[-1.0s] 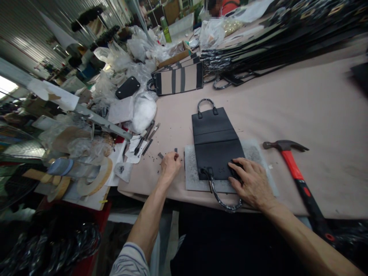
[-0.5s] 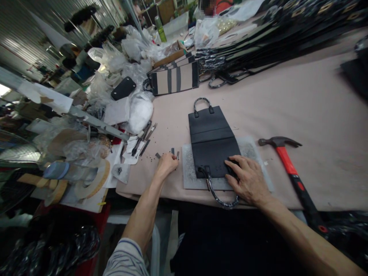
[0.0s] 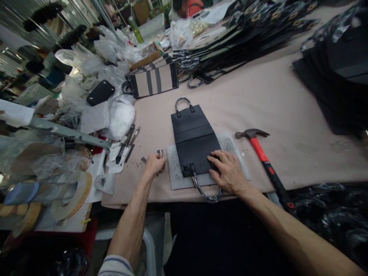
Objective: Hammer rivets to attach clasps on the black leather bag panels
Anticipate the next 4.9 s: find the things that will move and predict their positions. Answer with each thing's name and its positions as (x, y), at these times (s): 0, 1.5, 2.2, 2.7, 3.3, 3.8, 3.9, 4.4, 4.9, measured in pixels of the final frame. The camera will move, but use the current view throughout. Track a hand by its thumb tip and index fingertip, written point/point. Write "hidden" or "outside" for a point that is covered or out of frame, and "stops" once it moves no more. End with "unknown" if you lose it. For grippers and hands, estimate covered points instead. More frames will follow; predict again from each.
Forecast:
red-handled claw hammer: (262, 156) (262, 156) (262, 156) (261, 155) (255, 143) (264, 155) (228, 172) (240, 161) (261, 147)
right hand: (211, 169)/(208, 159) (212, 169)/(209, 158) (212, 169)/(208, 159) (252, 158)/(255, 151) (252, 163)/(255, 172) (253, 182)/(258, 188) (244, 184)/(253, 193) (249, 177)/(258, 184) (238, 160)/(239, 150)

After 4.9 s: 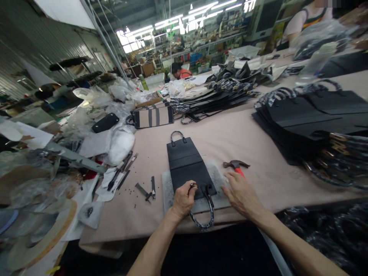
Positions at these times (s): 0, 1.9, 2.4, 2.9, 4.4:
black leather bag panel with handles: (187, 166) (204, 168) (325, 89) (340, 111) (317, 100)
stack of black leather bag panels: (311, 123) (311, 123) (311, 123) (311, 123) (306, 117)
right hand: (224, 186)/(224, 177) (238, 204)/(232, 191) outside outside outside

